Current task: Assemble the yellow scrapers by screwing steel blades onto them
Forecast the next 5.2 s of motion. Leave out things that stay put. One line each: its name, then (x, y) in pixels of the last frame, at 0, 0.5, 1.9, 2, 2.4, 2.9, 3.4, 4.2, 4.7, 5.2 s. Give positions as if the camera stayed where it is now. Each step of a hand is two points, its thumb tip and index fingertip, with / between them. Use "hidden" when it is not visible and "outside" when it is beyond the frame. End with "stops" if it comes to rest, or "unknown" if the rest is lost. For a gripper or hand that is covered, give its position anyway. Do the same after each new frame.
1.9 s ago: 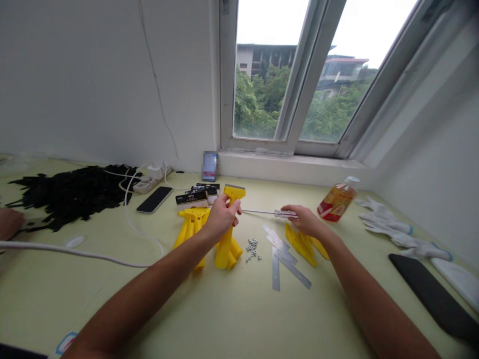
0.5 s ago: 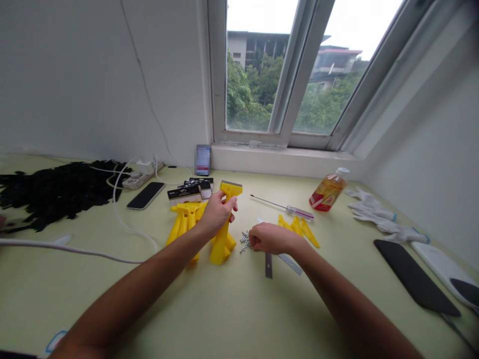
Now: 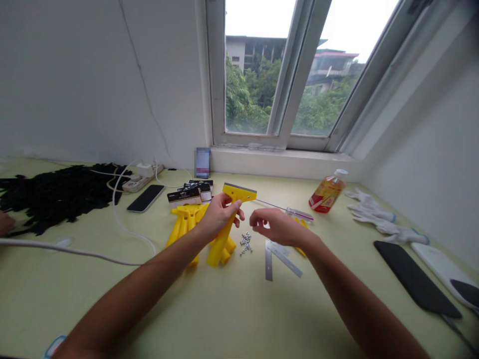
yellow scraper with steel blade: (227, 221) (244, 211) (239, 214) (240, 215) (233, 212) (231, 209) (232, 209) (234, 232) stops
left hand: (245, 201)/(243, 198) (242, 214)/(257, 203) (239, 214)/(248, 213) (240, 215)/(248, 216) (236, 212)/(250, 208) (236, 207)/(245, 205) (237, 208)/(245, 205) (256, 214)/(251, 209) stops
right hand: (256, 229)/(252, 230) (267, 209)/(267, 208) (259, 211)/(252, 209) (262, 208)/(255, 205) (274, 201)/(269, 199) (254, 247)/(251, 247) (257, 245)/(252, 246) (261, 213)/(257, 213) (260, 209)/(258, 210) (262, 206)/(260, 207)

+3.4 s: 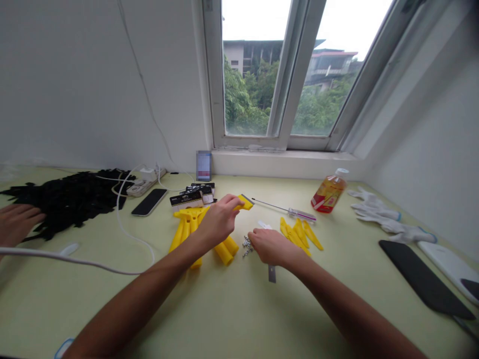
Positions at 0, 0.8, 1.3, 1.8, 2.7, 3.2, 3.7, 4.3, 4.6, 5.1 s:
yellow scraper with steel blade: (234, 211) (236, 234) (237, 237) (237, 235) (236, 243) (236, 244) (237, 241) (236, 243) (237, 243) (234, 234)
left hand: (238, 211)/(246, 207) (257, 216)/(252, 210) (257, 218)/(252, 211) (257, 217)/(251, 210) (259, 219)/(251, 216) (258, 218)/(249, 216) (259, 219)/(250, 215) (261, 220)/(252, 217) (261, 221)/(252, 217) (246, 212)/(241, 208)
right hand: (260, 247)/(254, 248) (262, 214)/(258, 214) (260, 210)/(259, 212) (262, 207)/(261, 208) (257, 214)/(255, 216) (254, 220)/(253, 222) (259, 215)/(259, 215) (258, 212)/(257, 215) (257, 210)/(261, 202) (294, 209)/(293, 207)

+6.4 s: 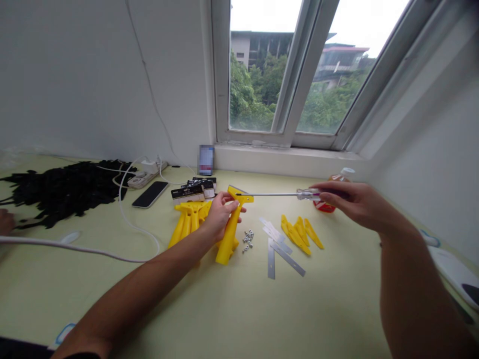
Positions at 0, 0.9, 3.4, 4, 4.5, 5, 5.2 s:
yellow scraper with steel blade: (231, 225) (231, 226) (225, 217) stops
purple-handled screwdriver: (298, 194) (299, 193) (298, 184) stops
left hand: (242, 201)/(234, 197) (241, 202)/(235, 198) (239, 191)/(229, 188) stops
right hand: (320, 195)/(309, 190) (322, 196)/(311, 189) (327, 180)/(329, 173) (322, 181)/(324, 169) (324, 183)/(326, 167) (325, 183)/(324, 172) (320, 185)/(323, 172)

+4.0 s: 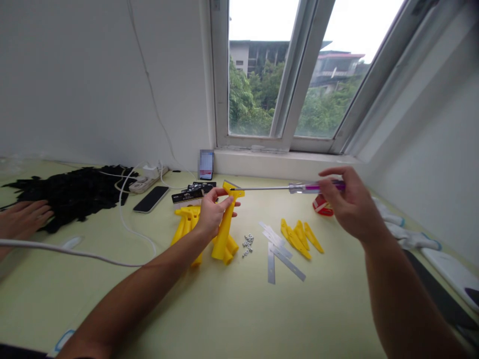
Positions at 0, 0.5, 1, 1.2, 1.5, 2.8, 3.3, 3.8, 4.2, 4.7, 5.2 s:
yellow scraper with steel blade: (225, 221) (225, 222) (225, 222) (225, 222) (224, 221) (224, 222) (223, 220) (214, 212) (217, 209) (230, 212) (248, 213)
purple-handled screwdriver: (292, 188) (294, 189) (294, 190) (293, 189) (292, 189) (294, 191) (294, 190) (273, 197) (273, 203) (280, 207) (280, 207)
left hand: (237, 195)/(228, 193) (239, 197)/(230, 195) (239, 197)/(230, 195) (238, 197)/(229, 193) (238, 196)/(229, 192) (239, 198)/(231, 195) (237, 195)/(228, 193) (222, 186)/(217, 184) (228, 190)/(219, 190) (242, 203)/(236, 203) (249, 216)/(246, 215)
right hand: (317, 185)/(320, 174) (319, 187)/(321, 171) (320, 187)/(320, 177) (316, 190)/(318, 176) (318, 189)/(318, 182) (314, 195)/(317, 177) (311, 193)/(309, 183) (280, 196)/(277, 192) (287, 208)/(280, 201) (280, 192)/(272, 187) (266, 209)/(266, 208)

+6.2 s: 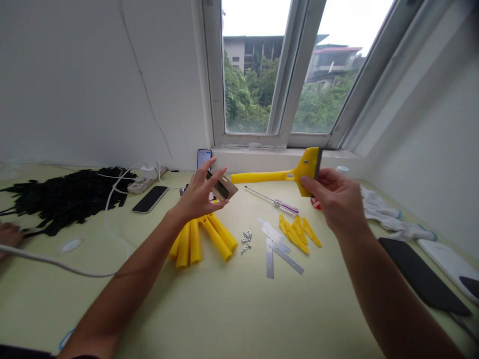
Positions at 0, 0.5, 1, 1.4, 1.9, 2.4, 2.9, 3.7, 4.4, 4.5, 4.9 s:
yellow scraper with steel blade: (277, 176) (266, 189) (247, 208) (234, 211) (230, 224) (241, 256) (259, 239) (241, 187) (264, 192) stops
purple-handled screwdriver: (274, 202) (274, 202) (274, 202) (274, 202) (274, 202) (274, 202) (274, 202) (285, 199) (302, 199) (305, 203) (306, 211)
black and white cardboard blade sleeve: (222, 185) (241, 202) (253, 211) (246, 206) (236, 205) (240, 205) (237, 207) (226, 182) (246, 191) stops
left hand: (224, 199)/(226, 168) (242, 218)/(253, 189) (255, 230)/(273, 216) (255, 223)/(259, 202) (252, 216)/(240, 181) (245, 206)/(246, 177) (239, 205)/(243, 195) (225, 179)/(222, 173) (240, 184)/(239, 183) (228, 183)/(228, 183) (219, 223)/(213, 222)
right hand: (299, 177)/(303, 175) (283, 187)/(286, 186) (255, 210)/(253, 201) (258, 210)/(255, 192) (246, 241)/(248, 190) (237, 235)/(239, 196) (245, 218)/(241, 196) (290, 204)/(289, 204) (305, 205)/(305, 206) (308, 209)/(308, 209) (311, 215)/(314, 215)

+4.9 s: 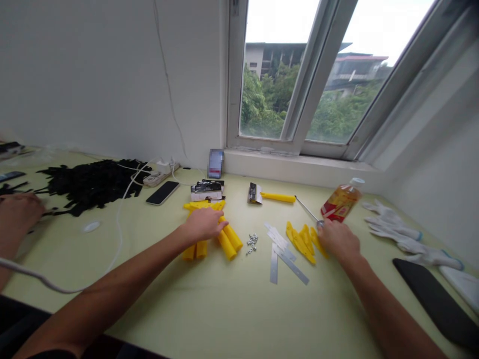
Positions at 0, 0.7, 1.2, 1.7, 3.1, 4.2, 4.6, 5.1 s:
yellow plastic scraper handle: (231, 233) (230, 231) (232, 213) (241, 199) (242, 194) (230, 190) (232, 190) (234, 192)
yellow plastic scraper handle: (225, 242) (225, 242) (225, 242) (225, 242) (225, 232) (225, 228) stops
left hand: (226, 222)/(221, 221) (223, 222)/(220, 229) (234, 199)/(229, 204) (243, 198)/(240, 188) (246, 194)/(248, 188) (238, 187)/(237, 182) (239, 188)/(239, 182) (240, 190)/(241, 185)
right hand: (321, 226)/(324, 227) (254, 241)/(250, 243) (249, 241)/(249, 244) (261, 224)/(259, 225) (223, 245)/(222, 246) (294, 234)/(290, 224) (285, 231)/(284, 226) (281, 239)/(276, 225)

